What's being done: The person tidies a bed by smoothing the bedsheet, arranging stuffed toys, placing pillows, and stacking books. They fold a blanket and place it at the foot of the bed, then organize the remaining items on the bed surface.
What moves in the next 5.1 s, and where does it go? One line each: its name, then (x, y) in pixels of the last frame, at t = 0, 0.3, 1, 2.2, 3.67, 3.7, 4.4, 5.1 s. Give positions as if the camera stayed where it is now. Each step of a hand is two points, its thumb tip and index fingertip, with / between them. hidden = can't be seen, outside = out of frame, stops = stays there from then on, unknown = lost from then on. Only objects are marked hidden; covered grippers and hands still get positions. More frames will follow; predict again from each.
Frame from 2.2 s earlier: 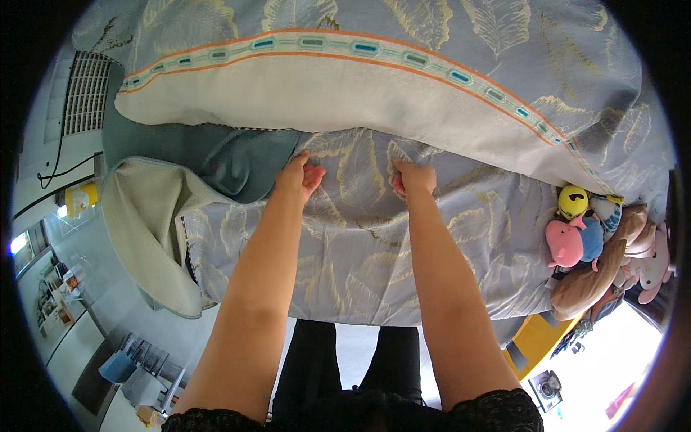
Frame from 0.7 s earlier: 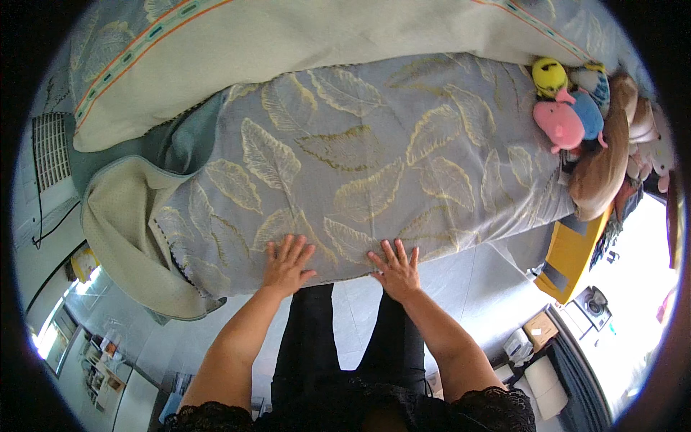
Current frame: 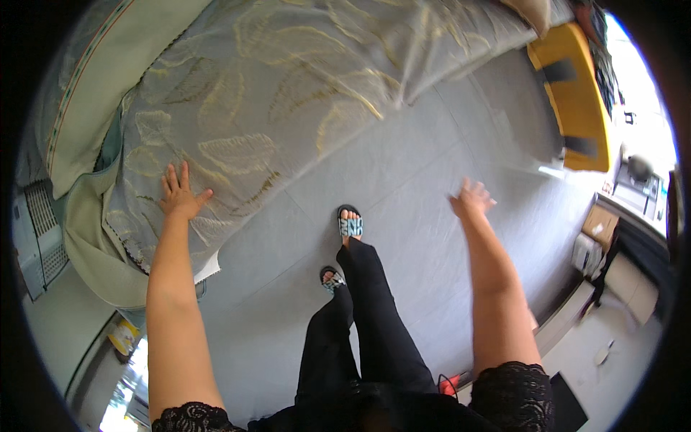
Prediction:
pink and blue pig plush: outside outside outside outside outside outside (204, 39) (183, 32)
yellow minion plush: outside outside outside outside outside outside (151, 103) (151, 158)
white and blue goose plush: outside outside outside outside outside outside outside (298, 5)
panda plush: hidden hidden hidden outside outside outside (358, 103) (474, 200)
left hand: (210, 191)/(183, 163) (284, 255)/(274, 236) (343, 386)/(337, 382) (310, 283)/(299, 276) outside outside (211, 54)/(178, 75) (300, 148)/(272, 191)
right hand: (454, 198)/(469, 181) (445, 322)/(458, 312) (493, 319)/(494, 312) (513, 216)/(512, 204) outside outside (325, 8)/(332, 6) outside

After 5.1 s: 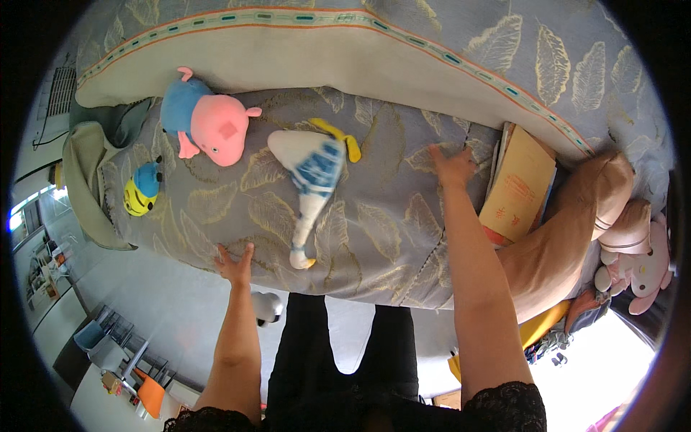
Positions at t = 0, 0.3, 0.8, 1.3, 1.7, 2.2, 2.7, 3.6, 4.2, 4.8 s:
white and blue goose plush: (313, 173) (313, 173) (302, 143) (317, 150) stops
gray leaf-patterned seat sheet: (275, 216) (275, 216) (275, 216) (359, 194) (363, 186) (396, 191) (403, 191) (389, 170) (401, 169) (394, 167)
leaf-patterned cover with beige trimmed border: (356, 38) (356, 38) (356, 38) (413, 27) (425, 28) (387, 50) stops
left hand: (244, 243)/(213, 243) (272, 247)/(240, 234) (304, 169)/(291, 138) (440, 38)/(441, 35) (436, 46)/(441, 48) (408, 57)/(420, 59) (418, 102)/(414, 90) (400, 48)/(401, 47) (406, 26)/(421, 31) (391, 25)/(406, 31)
right hand: (432, 147)/(469, 146) (448, 138)/(480, 144) (473, 121)/(485, 115) (460, 122)/(456, 121) (463, 103)/(462, 106) (476, 95)/(471, 90) (474, 117)/(464, 119) (466, 117)/(462, 108) (477, 120)/(475, 124) (458, 90)/(469, 84)

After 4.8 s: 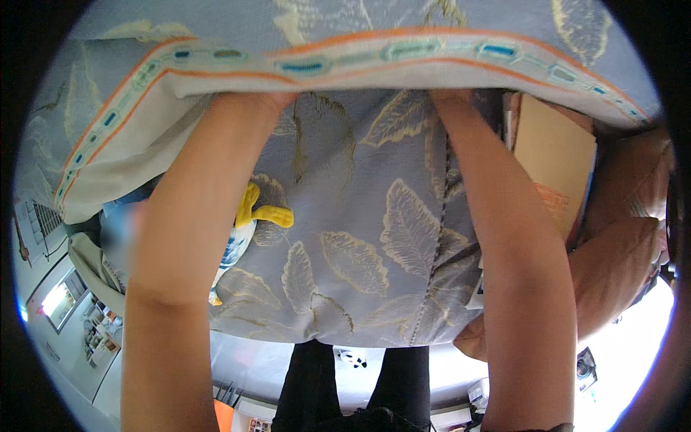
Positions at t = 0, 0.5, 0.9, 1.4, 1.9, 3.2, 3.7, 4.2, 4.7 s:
gray leaf-patterned seat sheet: (329, 227) (311, 241) (315, 238) (310, 240) (308, 240) (301, 251) (301, 251) (301, 251) (293, 282)
left hand: (253, 24)/(288, 14) (296, 66)/(289, 55) (277, 88)/(262, 82) (283, 104)/(270, 96) (286, 98)/(277, 83) (246, 157)/(229, 121) (262, 238)/(233, 192) (352, 307)/(337, 267) (359, 362)/(339, 350)
right hand: (415, 52)/(430, 37) (349, 135)/(351, 98) (318, 79)/(334, 41) (330, 89)/(335, 59) (340, 92)/(337, 68) (404, 130)/(439, 91) (384, 149)/(397, 100) (419, 293)/(438, 288) (444, 287)/(454, 279)

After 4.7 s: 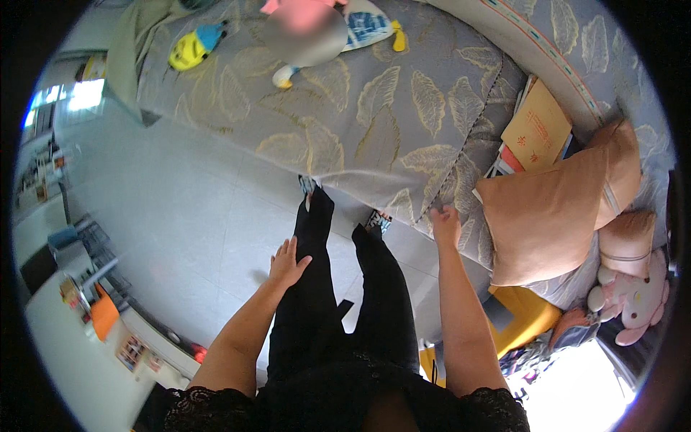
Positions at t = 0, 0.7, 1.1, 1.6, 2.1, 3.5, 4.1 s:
panda plush: (279, 296) (279, 296) (279, 296) (279, 296) (286, 291) (297, 113) (313, 61)
large tan pillow: (542, 219) (542, 219) (542, 219) (542, 219) (542, 219) (542, 219) (542, 194)
gray leaf-patterned seat sheet: (324, 119) (295, 102) stops
left hand: (309, 258)/(292, 237) (298, 333)/(292, 323) (288, 371)/(284, 369) (305, 323)/(300, 318) (297, 298)/(285, 293) (292, 133)/(295, 117) (415, 195)/(392, 180)
right hand: (433, 209)/(440, 211) (384, 321)/(390, 315) (352, 360)/(356, 349) (329, 366)/(331, 360) (321, 351)/(326, 343) (419, 307)/(421, 291) (569, 154)/(587, 151)

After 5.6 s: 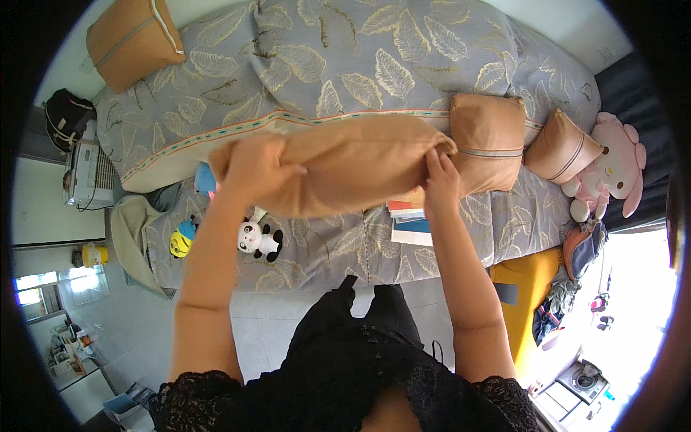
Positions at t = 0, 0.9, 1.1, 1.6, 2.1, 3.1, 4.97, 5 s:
large tan pillow: (340, 165) (317, 142) stops
gray leaf-patterned seat sheet: (297, 246) (297, 246) (297, 246) (297, 246) (297, 246) (297, 246) (229, 243) (231, 243)
teal and pale green blanket: (134, 238) (134, 238) (134, 238) (134, 238) (134, 238) (131, 234) (120, 215) (120, 214)
left hand: (302, 169)/(283, 154) (339, 240)/(319, 220) (365, 293)/(347, 272) (291, 300)/(279, 291) (218, 311)/(214, 311) (159, 233)/(156, 224) (130, 207)/(131, 206) (130, 207)/(131, 205)
right hand: (432, 152)/(425, 150) (435, 235)/(431, 234) (436, 220)/(434, 223) (396, 234)/(395, 237) (307, 274)/(312, 275) (175, 239)/(181, 240) (167, 208)/(169, 196) (168, 207)/(170, 195)

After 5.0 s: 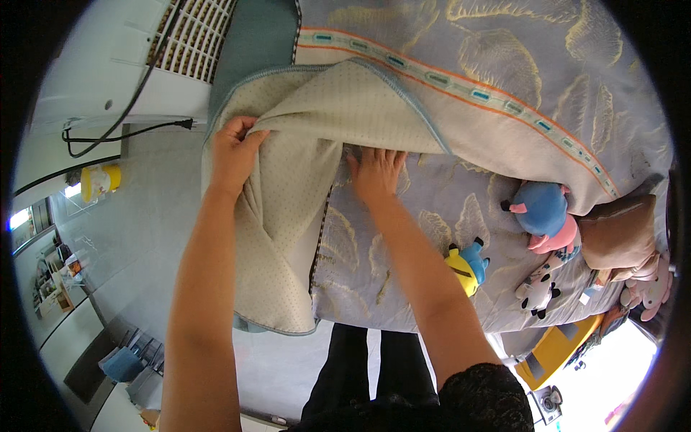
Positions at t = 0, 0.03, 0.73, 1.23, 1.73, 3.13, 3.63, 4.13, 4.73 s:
yellow minion plush: (466, 268) (466, 268) (466, 268) (466, 268) (466, 268) (466, 268) (466, 268) (487, 268) (506, 266)
gray leaf-patterned seat sheet: (426, 238) (427, 238) (431, 230) (422, 232) (414, 231) (430, 234) (438, 246) (486, 332) (486, 332)
teal and pale green blanket: (286, 178) (288, 174) (297, 173) (304, 168) (293, 159) (306, 182) (268, 191) (275, 194) (329, 266)
left hand: (264, 129)/(264, 124) (266, 127)/(265, 121) (331, 98)/(329, 79) (335, 102)/(329, 78) (344, 101)/(340, 78) (335, 96)/(335, 67) (213, 209)/(202, 209) (219, 207)/(210, 207) (397, 348)/(389, 346)
right hand: (354, 153)/(367, 130) (356, 151)/(369, 128) (357, 149)/(377, 118) (353, 122)/(370, 104) (367, 109)/(393, 88) (309, 319)/(300, 295) (335, 336)/(332, 327) (470, 270)/(485, 276) (495, 285)/(503, 287)

